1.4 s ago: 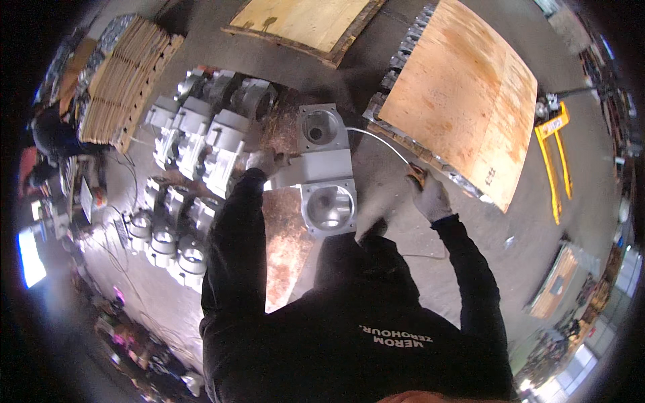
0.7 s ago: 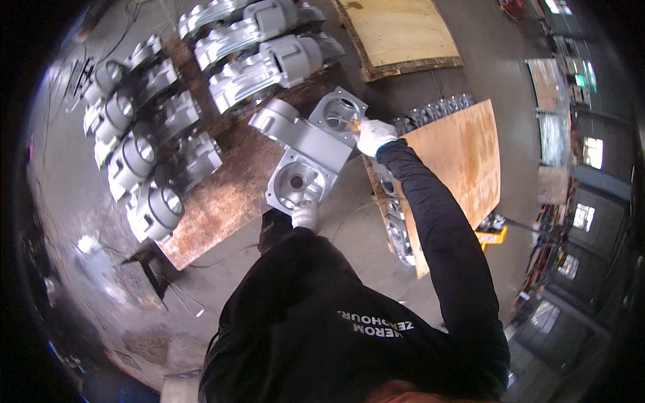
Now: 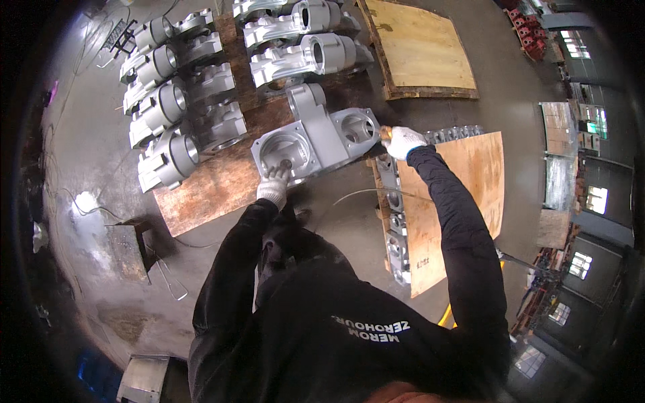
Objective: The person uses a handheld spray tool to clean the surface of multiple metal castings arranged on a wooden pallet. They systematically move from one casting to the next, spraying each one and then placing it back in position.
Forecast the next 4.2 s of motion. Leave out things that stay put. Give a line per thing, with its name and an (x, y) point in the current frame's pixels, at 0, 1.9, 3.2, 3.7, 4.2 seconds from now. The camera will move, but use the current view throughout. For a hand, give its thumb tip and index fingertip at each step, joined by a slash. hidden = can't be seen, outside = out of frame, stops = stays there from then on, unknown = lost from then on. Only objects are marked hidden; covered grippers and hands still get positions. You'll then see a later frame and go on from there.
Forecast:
air blow gun with long curved nozzle: (386, 133) (324, 242) (279, 270) (271, 247) (276, 250)
left hand: (282, 190)/(284, 173) (187, 137)/(183, 129) (194, 136)/(186, 124) (198, 136)/(194, 120) (199, 150)/(201, 132)
right hand: (383, 136)/(393, 132) (322, 248)/(330, 244) (273, 266)/(265, 271) (264, 248)/(255, 255) (273, 248)/(263, 254)

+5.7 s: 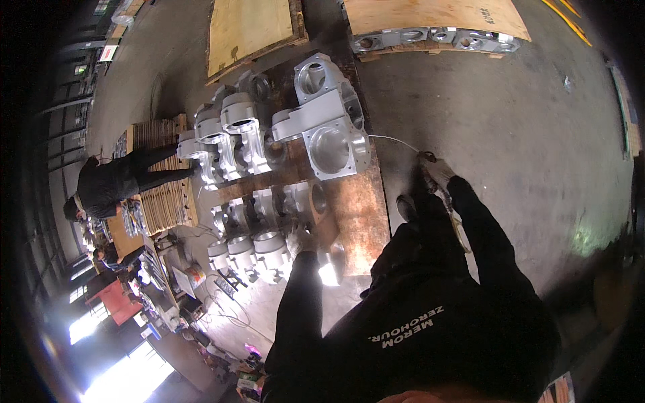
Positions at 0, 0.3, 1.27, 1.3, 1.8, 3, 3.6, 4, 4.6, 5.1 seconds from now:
air blow gun with long curved nozzle: (424, 156) (434, 153) (428, 139) (427, 139) (413, 136) (414, 108) (419, 97) (404, 94) (413, 93) (399, 96)
right hand: (417, 156)/(423, 172) (425, 157)/(432, 172) (422, 143)/(423, 147) (422, 143)/(423, 148) (407, 138)/(412, 148) (408, 111)/(413, 123) (411, 102)/(418, 119) (400, 97)/(408, 111) (408, 97)/(413, 108) (397, 99)/(406, 113)

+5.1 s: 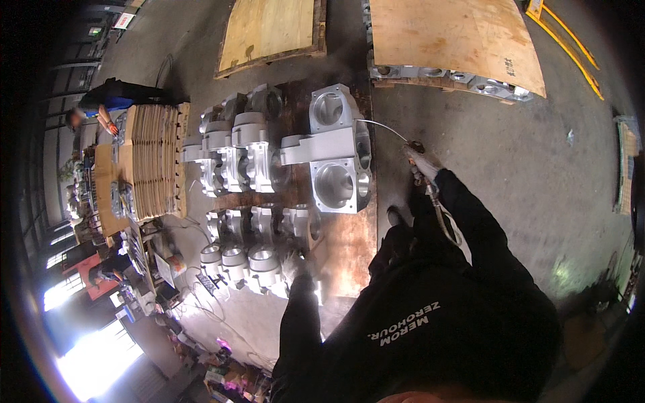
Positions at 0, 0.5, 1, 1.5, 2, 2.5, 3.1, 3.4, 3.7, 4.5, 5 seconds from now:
air blow gun with long curved nozzle: (412, 145) (426, 159) (416, 157) (425, 188) (421, 189) (425, 192) (424, 196) (428, 200) (424, 201) (419, 201) (426, 204)
right hand: (409, 149)/(415, 163) (421, 160)/(421, 169) (409, 161)/(409, 173) (421, 193)/(420, 196) (414, 188)/(418, 199) (418, 192)/(421, 204) (416, 201)/(416, 200) (420, 205)/(421, 205) (418, 202)/(419, 207) (415, 207)/(415, 202) (420, 208)/(417, 208)

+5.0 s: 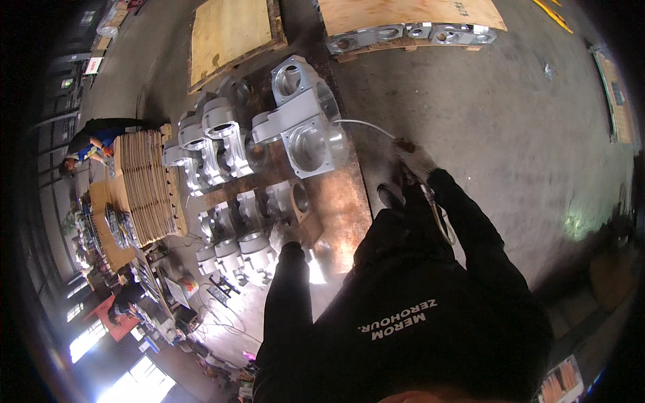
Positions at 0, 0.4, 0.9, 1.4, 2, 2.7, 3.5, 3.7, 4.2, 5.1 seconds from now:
air blow gun with long curved nozzle: (400, 143) (392, 148) (403, 150) (415, 167) (350, 163) (394, 113) (404, 115) (411, 121) (407, 129) (397, 151)
left hand: (292, 220)/(286, 223) (293, 219)/(285, 221) (290, 216)/(286, 222) (292, 214)/(288, 220) (295, 212)/(290, 216) (295, 211)/(294, 213) (293, 223)/(286, 223) (330, 205)/(322, 202) (342, 215)/(337, 215) (298, 236)/(273, 236)
right hand: (394, 148)/(393, 151) (389, 156)/(389, 151) (399, 154)/(399, 154) (415, 175)/(410, 172) (362, 166)/(354, 154) (387, 125)/(396, 114) (402, 113)/(403, 115) (411, 118)/(409, 117) (404, 132)/(402, 135) (393, 157)/(393, 156)

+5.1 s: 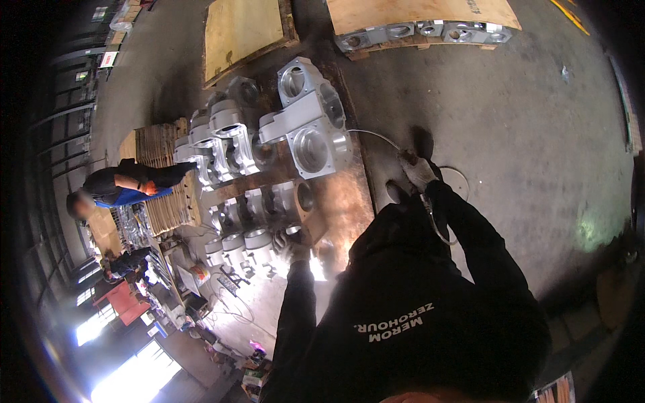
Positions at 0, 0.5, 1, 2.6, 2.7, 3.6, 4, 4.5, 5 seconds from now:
air blow gun with long curved nozzle: (404, 154) (399, 137) (381, 102) (383, 33) (384, 31) (459, 32) (410, 34) (395, 51) (378, 83)
silver metal casting: (308, 115) (308, 115) (308, 115) (324, 108) (323, 106) (342, 113) (325, 209) (336, 220) (327, 217)
left hand: (302, 233)/(278, 230) (307, 230)/(282, 228) (347, 204)/(326, 199) (283, 135)/(290, 134) (282, 134)/(290, 134) (325, 145)/(336, 143) (352, 219)/(347, 219) (367, 231)/(362, 231) (336, 235)/(330, 235)
right hand: (398, 160)/(400, 159) (399, 143)/(393, 136) (381, 105)/(383, 103) (386, 33)/(382, 30) (390, 33)/(386, 30) (463, 38)/(456, 35) (416, 42)/(415, 40) (402, 57)/(398, 54) (395, 82)/(390, 78)

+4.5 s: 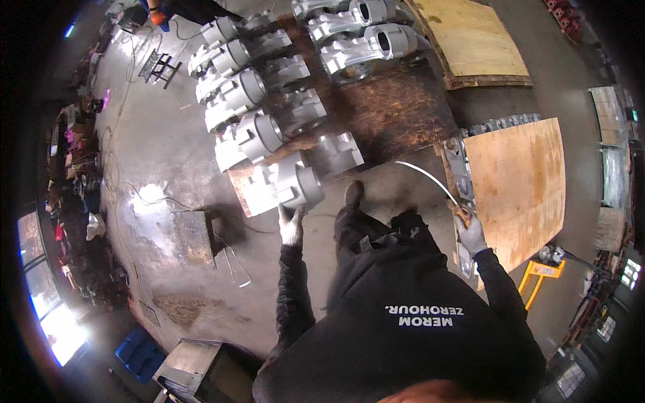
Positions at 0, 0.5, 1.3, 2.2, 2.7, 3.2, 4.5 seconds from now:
air blow gun with long curved nozzle: (460, 211) (434, 199) (461, 243) (467, 277) (466, 286) (470, 277) (462, 318)
silver metal casting: (300, 176) (301, 165) (319, 152) stops
large stained plywood sheet: (519, 186) (519, 186) (519, 186) (519, 186) (515, 188) (510, 190) (521, 237)
left hand: (294, 206)/(288, 198) (274, 170)/(271, 162) (252, 167)/(238, 164) (436, 157)/(433, 151) (447, 140)/(439, 122) (444, 127)/(445, 129) (510, 242)/(507, 237)
right hand: (456, 217)/(457, 212) (437, 213)/(438, 207) (455, 247)/(457, 244) (460, 273)/(458, 275) (463, 278)/(456, 285) (469, 267)/(461, 274) (454, 307)/(454, 310)

